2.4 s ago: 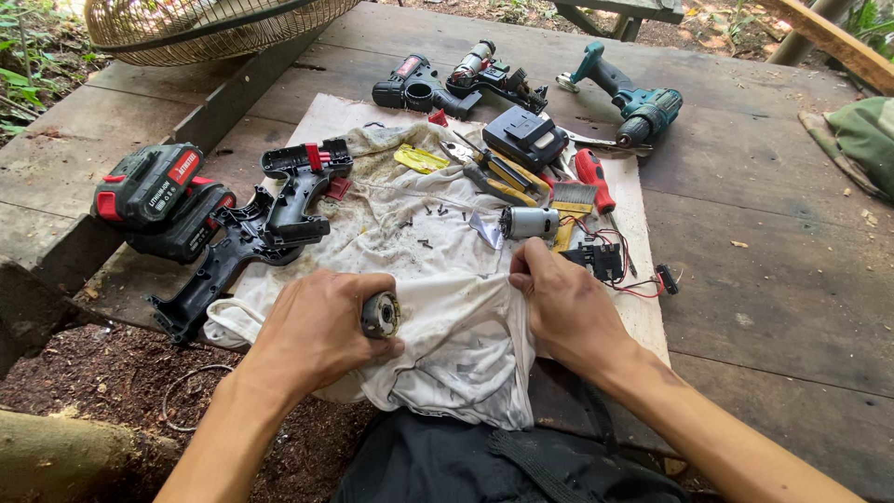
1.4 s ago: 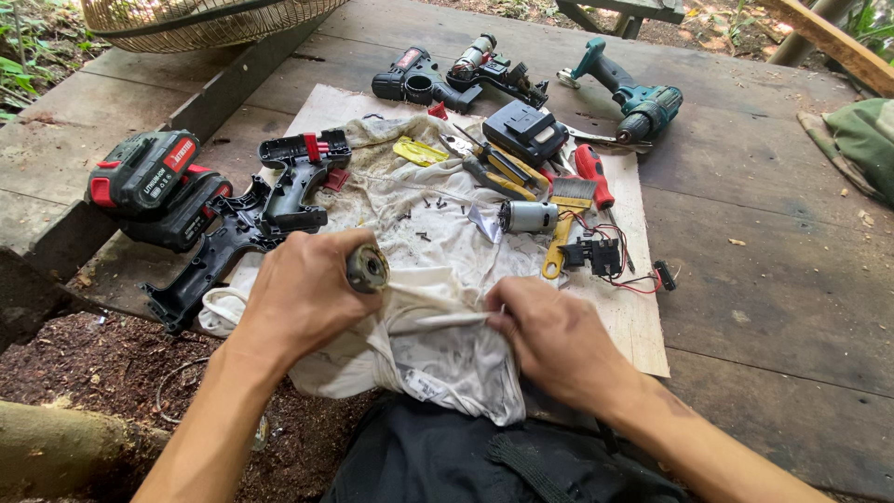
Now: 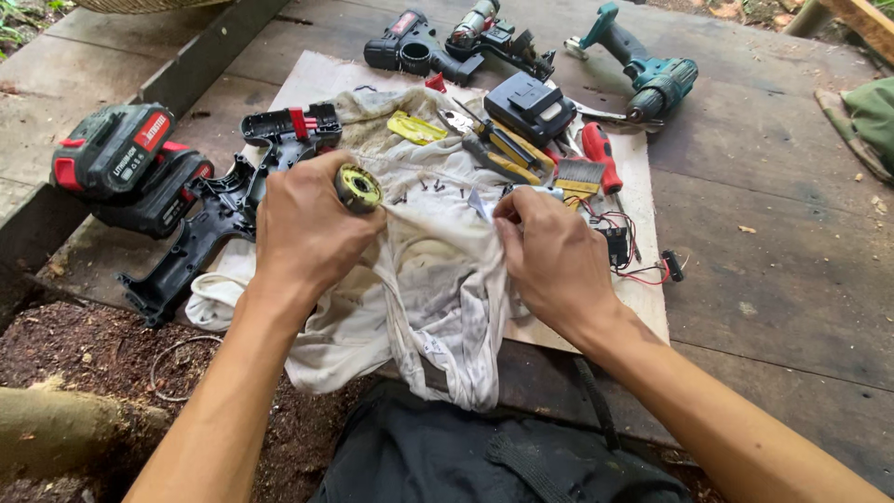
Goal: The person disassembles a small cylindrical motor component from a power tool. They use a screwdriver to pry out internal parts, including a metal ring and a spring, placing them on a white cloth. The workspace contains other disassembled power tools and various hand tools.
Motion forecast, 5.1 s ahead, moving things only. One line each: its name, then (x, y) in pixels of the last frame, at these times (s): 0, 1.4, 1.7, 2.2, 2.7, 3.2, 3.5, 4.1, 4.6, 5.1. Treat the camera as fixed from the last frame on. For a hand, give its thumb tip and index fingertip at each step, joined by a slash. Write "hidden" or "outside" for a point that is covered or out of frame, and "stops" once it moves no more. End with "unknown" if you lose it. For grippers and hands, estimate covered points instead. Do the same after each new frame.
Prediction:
cylindrical drill gearbox: (358, 189) (391, 214) (383, 208) (386, 210) (390, 204) (399, 212) (401, 206) (384, 221) (391, 209) (395, 220)
stained white cloth: (412, 245) (415, 248) (406, 239) (406, 239) (405, 235) (413, 239) (412, 242) (405, 227) (414, 236) (414, 236)
left hand: (375, 207)/(365, 199) (408, 241)/(392, 202) (395, 231)/(382, 202) (399, 211)/(399, 190) (395, 223)/(394, 188) (402, 233)/(400, 203) (415, 219)/(404, 198) (372, 233)/(374, 217) (411, 230)/(395, 211) (404, 244)/(374, 214)
right hand: (495, 219)/(505, 214) (440, 155)/(446, 146) (427, 267)/(426, 254) (458, 267)/(442, 192) (430, 250)/(421, 223) (441, 267)/(441, 199) (434, 261)/(430, 209) (457, 302)/(447, 289) (438, 235)/(431, 218) (408, 236)/(419, 218)

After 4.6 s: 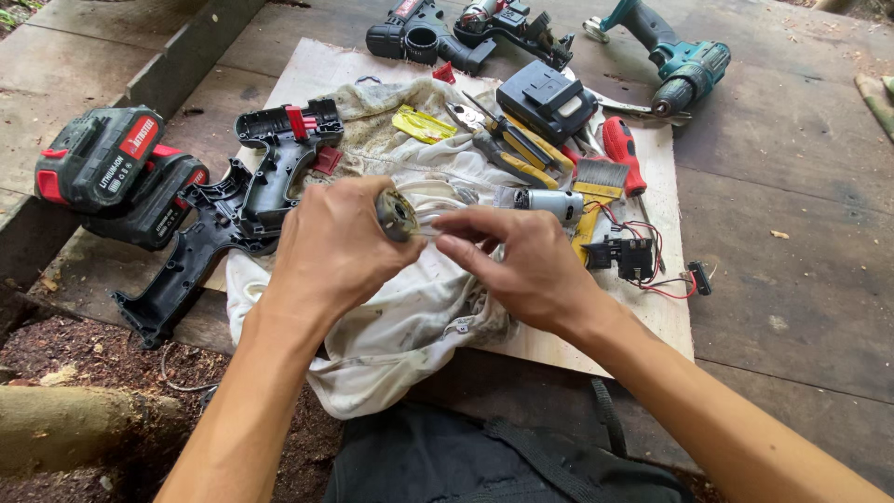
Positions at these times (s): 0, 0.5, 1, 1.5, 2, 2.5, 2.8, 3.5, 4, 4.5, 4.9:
cylindrical drill gearbox: (395, 215) (400, 225) (394, 219) (394, 224) (398, 229) (401, 225) stops
left hand: (417, 239)/(399, 217) (409, 251)/(378, 218) (397, 235)/(379, 212) (403, 246)/(388, 207) (405, 244)/(392, 217) (404, 239)/(390, 215) (404, 239)/(390, 216) (405, 236)/(393, 214) (405, 233)/(393, 216) (403, 240)/(394, 210) (408, 239)/(396, 209)
right hand: (445, 245)/(438, 225) (413, 247)/(425, 226) (424, 223)/(421, 218) (414, 226)/(414, 224) (414, 241)/(423, 239) (425, 237)/(429, 233) (428, 233)/(430, 227) (416, 220)/(426, 214) (438, 208)/(454, 211) (516, 156)/(520, 155) (530, 146)/(538, 133)

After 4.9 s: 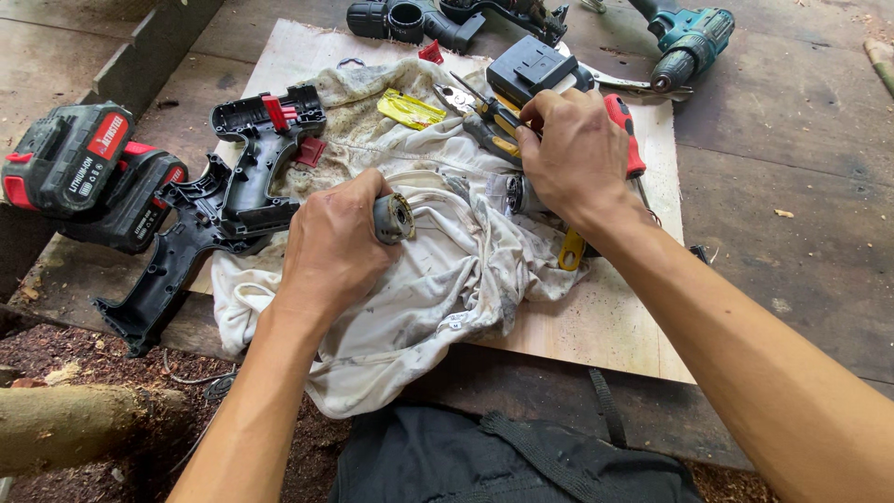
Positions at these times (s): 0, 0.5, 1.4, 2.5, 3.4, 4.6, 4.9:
cylindrical drill gearbox: (391, 218) (392, 217) (384, 209) (402, 229) (394, 250) (407, 244) (405, 240)
black and yellow screwdriver: (499, 112) (502, 119) (484, 230) (521, 192) (468, 185) (503, 194) (497, 205)
left hand: (393, 234)/(380, 202) (392, 233)/(378, 206) (393, 224)/(379, 198) (398, 242)/(397, 212) (379, 176)/(405, 161) (379, 269)/(399, 225) (402, 261)/(409, 219)
right hand: (520, 131)/(528, 118) (513, 135)/(533, 118) (505, 239)/(487, 237) (541, 193)/(521, 206) (481, 178)/(482, 190) (526, 194)/(510, 212) (519, 204)/(505, 211)

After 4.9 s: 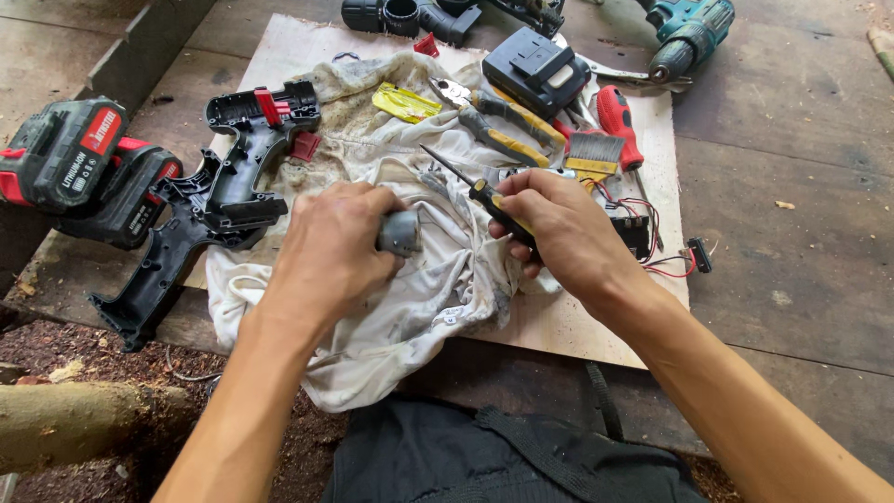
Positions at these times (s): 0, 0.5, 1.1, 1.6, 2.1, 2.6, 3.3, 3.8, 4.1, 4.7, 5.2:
cylindrical drill gearbox: (397, 232) (360, 190) (363, 191) (359, 185) (360, 189) (358, 186) (371, 204) (371, 209) (370, 210) (361, 198) (368, 203)
black and yellow screwdriver: (486, 196) (453, 209) (446, 214) (428, 226) (436, 228) (434, 227) (436, 192) (445, 199) (450, 203) (459, 210) (457, 184)
left hand: (393, 253)/(400, 211) (380, 219)/(361, 172) (387, 218)/(365, 173) (384, 208)/(360, 169) (383, 213)/(358, 169) (384, 209)/(354, 166) (371, 228)/(382, 184) (392, 243)/(384, 183) (387, 244)/(387, 186) (375, 233)/(372, 181) (386, 236)/(379, 181)
right hand: (509, 194)/(496, 201) (466, 217)/(462, 222) (455, 217)/(455, 222) (439, 236)/(441, 233) (448, 237)/(444, 240) (445, 238)/(439, 243) (440, 200)/(446, 193) (404, 210)/(408, 203) (404, 213)/(405, 206) (457, 225)/(487, 207) (461, 187)/(467, 179)

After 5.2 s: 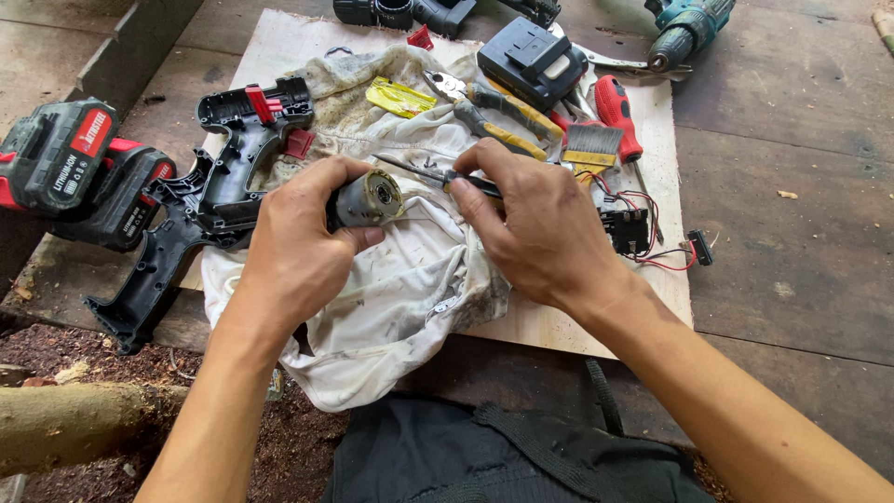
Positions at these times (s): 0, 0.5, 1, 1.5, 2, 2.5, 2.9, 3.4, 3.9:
cylindrical drill gearbox: (365, 200) (361, 195) (362, 193) (365, 195) (385, 212) (361, 194) (364, 196) (366, 201) (373, 210)
black and yellow screwdriver: (453, 179) (467, 188) (473, 194) (470, 194) (454, 185) (461, 186) (451, 182) (443, 182) (442, 190)
left hand: (383, 233)/(375, 178) (385, 227)/(369, 174) (383, 224)/(364, 169) (387, 225)/(369, 169) (385, 237)/(392, 190) (375, 227)/(373, 176) (377, 229)/(371, 173) (380, 234)/(374, 179) (382, 241)/(383, 186)
right hand: (456, 183)/(462, 174) (462, 192)/(471, 183) (463, 196)/(479, 187) (460, 197)/(480, 181) (446, 192)/(462, 180) (452, 197)/(463, 177) (442, 193)/(435, 174) (446, 184)/(435, 173) (456, 188)/(436, 184)

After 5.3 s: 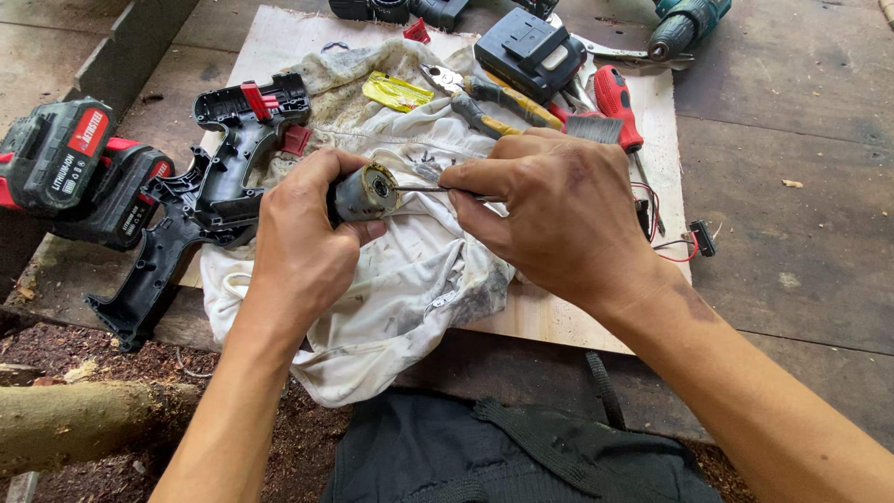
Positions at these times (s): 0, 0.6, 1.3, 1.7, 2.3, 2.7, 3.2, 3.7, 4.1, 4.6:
cylindrical drill gearbox: (362, 194) (361, 189) (354, 184) (354, 178) (363, 186) (367, 192) (370, 196) (353, 193) (354, 195) (345, 195)
black and yellow screwdriver: (447, 190) (444, 191) (431, 203) (428, 203) (464, 174) (467, 178) (471, 182) stops
flat metal washer: hidden hidden (369, 171) (372, 165) (383, 175) (386, 181) (389, 186) (430, 196) (439, 253) (437, 253)
left hand: (382, 225)/(366, 169) (381, 222)/(362, 168) (377, 214)/(355, 160) (377, 210)/(351, 156) (387, 221)/(363, 167) (388, 227)/(367, 174) (385, 230)/(368, 174) (377, 224)/(365, 171) stops
right hand: (450, 197)/(448, 184) (448, 196)/(444, 182) (439, 200)/(434, 190) (433, 197)/(420, 194) (462, 194)/(473, 172) (441, 188)/(439, 177) (412, 179)/(409, 189) (451, 182)/(453, 201) (456, 236)/(470, 240) (456, 227)/(465, 231)

